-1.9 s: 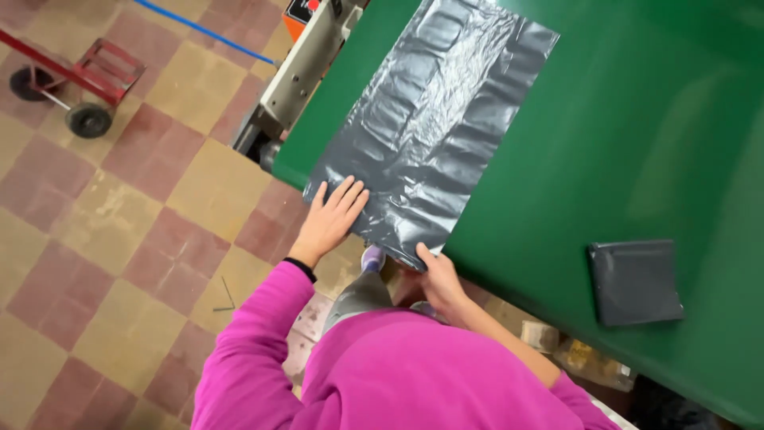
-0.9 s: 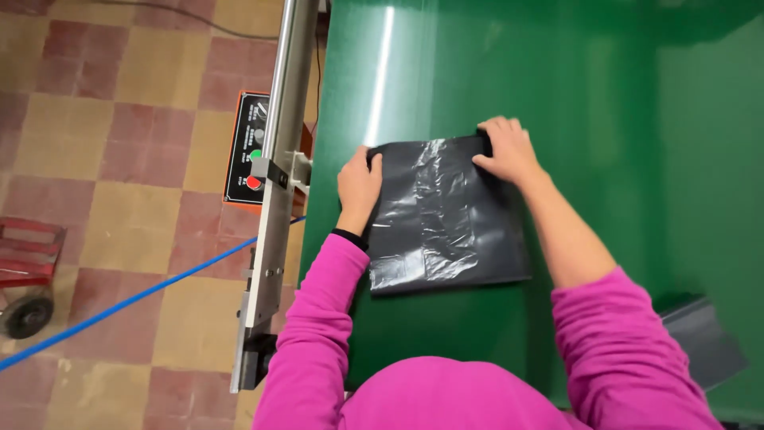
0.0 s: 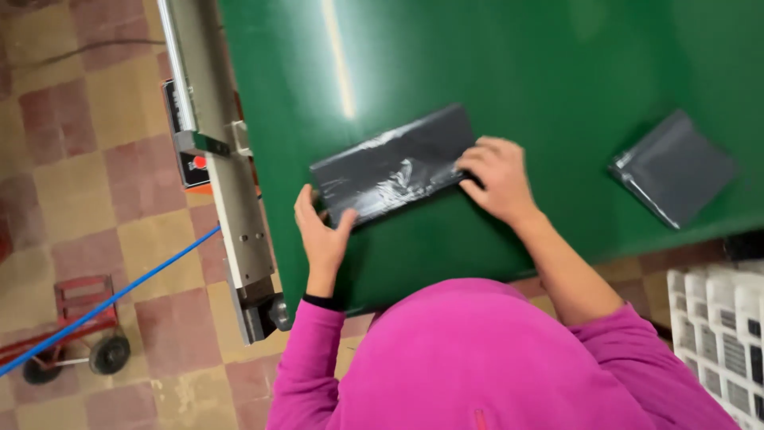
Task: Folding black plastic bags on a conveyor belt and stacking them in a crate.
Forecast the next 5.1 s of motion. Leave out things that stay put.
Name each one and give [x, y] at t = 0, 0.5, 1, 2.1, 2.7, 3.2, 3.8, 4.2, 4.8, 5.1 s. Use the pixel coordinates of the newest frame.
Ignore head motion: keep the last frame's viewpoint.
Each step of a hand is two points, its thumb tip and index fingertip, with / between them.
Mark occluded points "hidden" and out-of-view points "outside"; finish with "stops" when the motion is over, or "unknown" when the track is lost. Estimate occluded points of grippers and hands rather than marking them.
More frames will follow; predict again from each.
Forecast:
black plastic bag: [394, 167] [422, 181] [498, 289] [571, 185] [545, 222] [533, 207] [543, 187] [736, 142] hidden hidden
stack of folded black bags: [674, 170] [671, 198] [677, 254] [729, 161] [732, 145] [732, 145] [732, 145] [732, 145] [689, 144] [703, 132]
black plastic bag: hidden hidden [380, 172] [380, 172] [380, 172] [380, 172] [380, 172] [380, 172] [380, 172] [396, 175]
left hand: [344, 207]/[312, 183] [374, 227]/[375, 224] [427, 295]/[442, 281] [557, 225]/[562, 210] [567, 294]/[568, 284] [488, 195]/[513, 218] [526, 180]/[509, 178] [709, 123]/[698, 109] [680, 126]/[659, 120] [520, 223]/[495, 201]
right hand: [471, 179]/[473, 161] [710, 218]/[702, 236] [728, 255]/[727, 238] [684, 184]/[729, 147] [566, 267]/[548, 251] [560, 240]/[551, 234] [559, 206]/[571, 191] outside [724, 143]/outside [702, 179]/[724, 170]

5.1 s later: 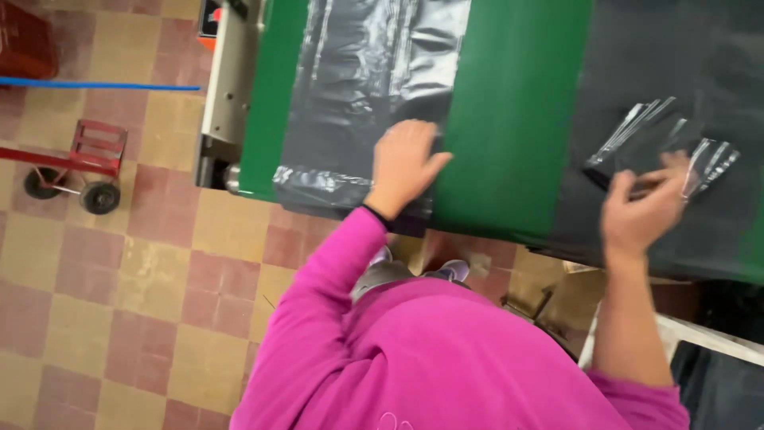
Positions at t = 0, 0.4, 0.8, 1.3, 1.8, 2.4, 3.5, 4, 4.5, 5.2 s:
stack of folded black bags: [660, 153] [635, 168] stops
black plastic bag: [376, 96] [378, 97] [380, 116] [386, 107] [374, 114] [392, 59] [410, 64] [391, 75] [385, 96] [395, 111]
left hand: [449, 156]/[433, 126] [329, 222]/[326, 193] [317, 236]/[325, 220] [321, 176]/[304, 132] [303, 222]/[286, 160] outside [239, 27]/outside [299, 4]/[350, 14] [325, 50]/[315, 27] [317, 134]/[314, 128]
right hand: [630, 184]/[650, 179] [424, 247]/[414, 247] [444, 224]/[421, 219] [414, 216]/[419, 211] [394, 212]/[411, 186] outside outside [410, 6]/outside [385, 85]/[393, 57] [342, 140]/[339, 100]

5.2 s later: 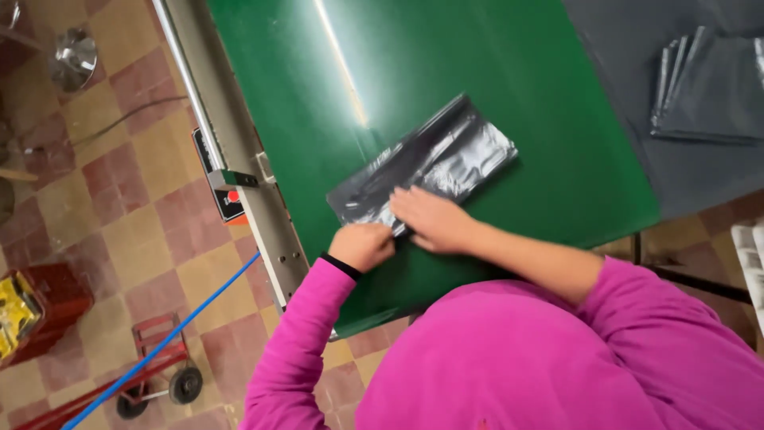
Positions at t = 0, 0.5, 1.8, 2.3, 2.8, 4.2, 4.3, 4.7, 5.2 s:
stack of folded black bags: [710, 87] [710, 87] [710, 87] [710, 87] [710, 87] [474, 133] [453, 142] stops
black plastic bag: [424, 167] [422, 178] [422, 165] [451, 160] [644, 117] hidden hidden hidden hidden
black plastic bag: [680, 113] [680, 113] [680, 113] [680, 113] [680, 113] [680, 113] [680, 113] [692, 92] [683, 82]
left hand: [385, 237]/[379, 234] [401, 251]/[389, 236] [405, 255]/[399, 249] [405, 160]/[399, 165] [608, 116]/[600, 99] [457, 124]/[432, 114] [438, 133]/[411, 124] [701, 227]/[760, 193] outside
right hand: [416, 231]/[395, 199] [439, 226]/[420, 198] [423, 227]/[400, 205] [470, 189]/[463, 192] [652, 129]/[681, 114] [734, 198]/[696, 195] [736, 199]/[686, 191] outside outside

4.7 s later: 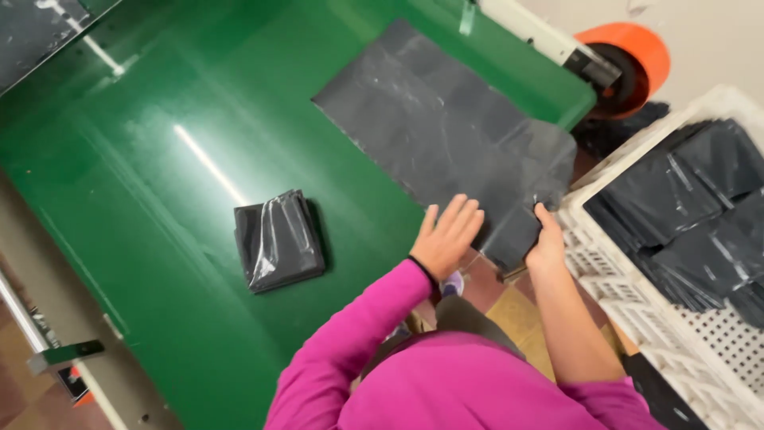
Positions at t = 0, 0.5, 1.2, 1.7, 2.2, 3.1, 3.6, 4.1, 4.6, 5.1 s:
black plastic bag: [448, 143] [433, 143] [407, 152] [411, 152] [422, 151] [428, 146] [447, 153] [463, 147] [475, 119] [306, 195]
left hand: [457, 246]/[470, 211] [470, 196]/[473, 176] [342, 109]/[336, 112] [337, 98]/[321, 101] [315, 137]/[352, 124] [407, 160]/[370, 134] [434, 186]/[429, 184] [427, 136]/[416, 138] [433, 143]/[417, 143] [234, 239]/[229, 249]
right hand: [538, 205]/[528, 202] [569, 162]/[573, 153] [441, 55]/[436, 41] [404, 61]/[397, 38] [435, 83]/[427, 78] [410, 137]/[407, 101] [431, 194]/[415, 169] [473, 146]/[463, 143] [459, 145]/[455, 130] [285, 223]/[280, 200]

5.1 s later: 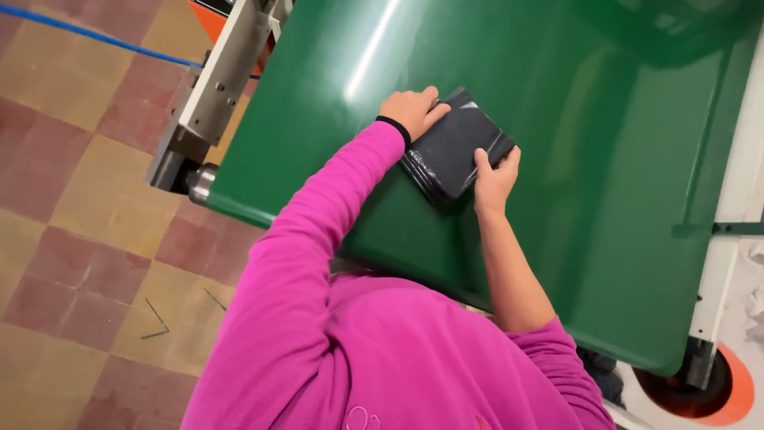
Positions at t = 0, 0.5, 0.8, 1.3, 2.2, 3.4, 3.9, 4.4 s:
stack of folded black bags: [449, 153] [455, 159] [453, 151] [476, 202] outside outside outside hidden
left hand: [450, 108]/[432, 104] [454, 120]/[427, 102] [455, 125]/[428, 104] [477, 194]/[492, 172] outside outside outside outside
right hand: [479, 150]/[499, 136] [459, 183]/[490, 177] [449, 179]/[485, 170] [494, 218]/[579, 190] outside outside outside outside

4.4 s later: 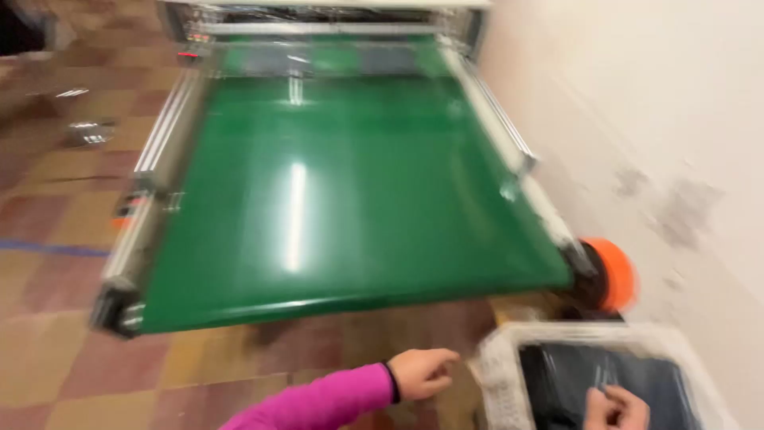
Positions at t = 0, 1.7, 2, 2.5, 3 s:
right hand: [593, 390]/[608, 396] [48, 61]/[49, 64] [80, 43]/[84, 44] outside outside

